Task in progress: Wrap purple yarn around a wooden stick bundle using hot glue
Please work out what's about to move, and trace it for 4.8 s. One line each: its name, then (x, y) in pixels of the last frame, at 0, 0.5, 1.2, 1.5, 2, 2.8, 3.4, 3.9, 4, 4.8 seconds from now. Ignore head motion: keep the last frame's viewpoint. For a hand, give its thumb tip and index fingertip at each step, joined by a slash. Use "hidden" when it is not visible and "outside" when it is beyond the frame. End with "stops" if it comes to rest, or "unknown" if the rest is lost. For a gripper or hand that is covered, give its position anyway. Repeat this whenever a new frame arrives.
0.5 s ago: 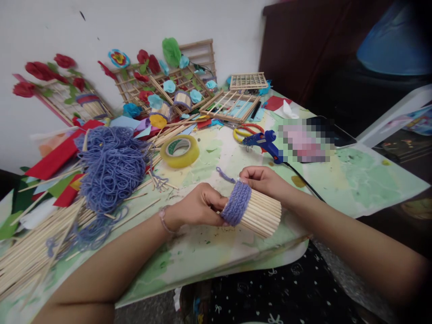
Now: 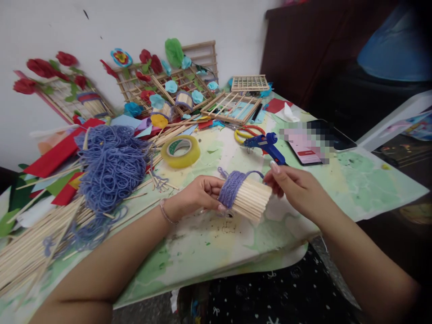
wooden stick bundle wrapped with purple yarn: (245, 195) (245, 183) (244, 184) (241, 187) (240, 182) (229, 169) (229, 186) (230, 183) (230, 184) (232, 190)
left hand: (228, 214)/(237, 196) (227, 191)/(237, 179) (234, 180)/(237, 185) (240, 190)/(238, 187) (214, 159)/(229, 172) (223, 173)/(229, 174) (218, 172)/(228, 176) (220, 171)/(234, 178) (221, 171)/(235, 179) (226, 176)/(231, 183)

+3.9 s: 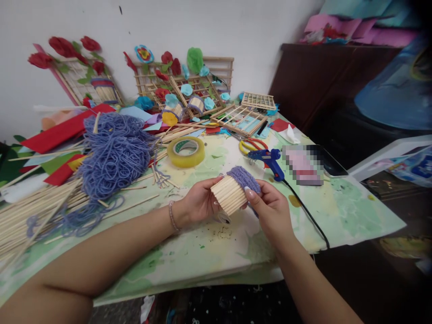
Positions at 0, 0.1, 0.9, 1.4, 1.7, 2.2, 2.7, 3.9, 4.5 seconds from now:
wooden stick bundle wrapped with purple yarn: (234, 190) (234, 191) (235, 196) (239, 208) (238, 206) (232, 198) (238, 216) (232, 206) (230, 203)
left hand: (225, 176)/(237, 185) (226, 177)/(238, 186) (233, 182)/(234, 189) (238, 199)/(227, 211) (241, 195)/(231, 207) (229, 183)/(229, 187) (244, 201)/(236, 208) (237, 187)/(236, 195) (233, 182)/(231, 191)
right hand: (244, 189)/(242, 187) (246, 190)/(242, 189) (246, 191)/(240, 193) (239, 190)/(244, 204) (241, 189)/(241, 201) (283, 182)/(281, 193) (235, 193)/(241, 194) (243, 201)/(236, 193) (280, 185)/(272, 202)

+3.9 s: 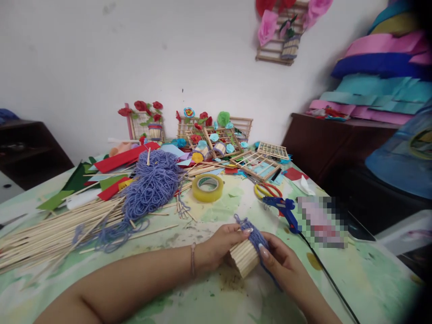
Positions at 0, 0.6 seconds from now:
right hand: (259, 248)/(252, 238) (295, 237)/(288, 256)

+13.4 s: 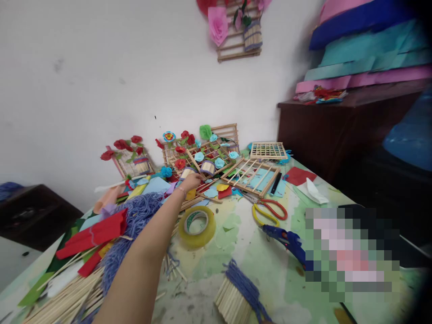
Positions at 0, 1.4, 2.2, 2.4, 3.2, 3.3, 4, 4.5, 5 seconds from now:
wooden stick bundle wrapped with purple yarn: (236, 295) (236, 295) (236, 295) (236, 295) (236, 295) (236, 295) (238, 296) (237, 322) (237, 303)
yellow paper flower cutout: (221, 187) (221, 187) (227, 189) (228, 191) (241, 237) (242, 249) (268, 300) (253, 297) (266, 298)

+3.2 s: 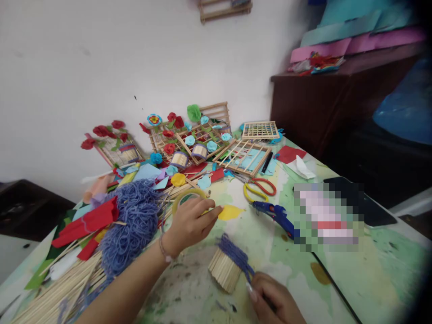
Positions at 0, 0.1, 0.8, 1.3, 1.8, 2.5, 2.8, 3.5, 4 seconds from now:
wooden stick bundle wrapped with purple yarn: (228, 264) (228, 264) (230, 262) (227, 281) (228, 267) (228, 265) (225, 266) (225, 273) (225, 273)
yellow paper flower cutout: (229, 212) (230, 223) (254, 261) (240, 260) (252, 260) (262, 250) (239, 261) (235, 258) (234, 260)
left hand: (216, 213)/(223, 211) (220, 225)/(217, 232) (222, 243)/(226, 234) (230, 258)/(235, 241) (221, 246)/(226, 234) (237, 266)/(232, 246) (236, 271)/(230, 243) (235, 276)/(228, 242) (229, 266)/(229, 246)
right hand: (249, 288)/(257, 312) (254, 283)/(255, 297) (263, 257)/(264, 257) (249, 257)/(251, 246) (258, 255)/(262, 246) (268, 248)/(269, 240) (246, 255)/(249, 245) (246, 254)/(244, 245) (245, 255)/(244, 245)

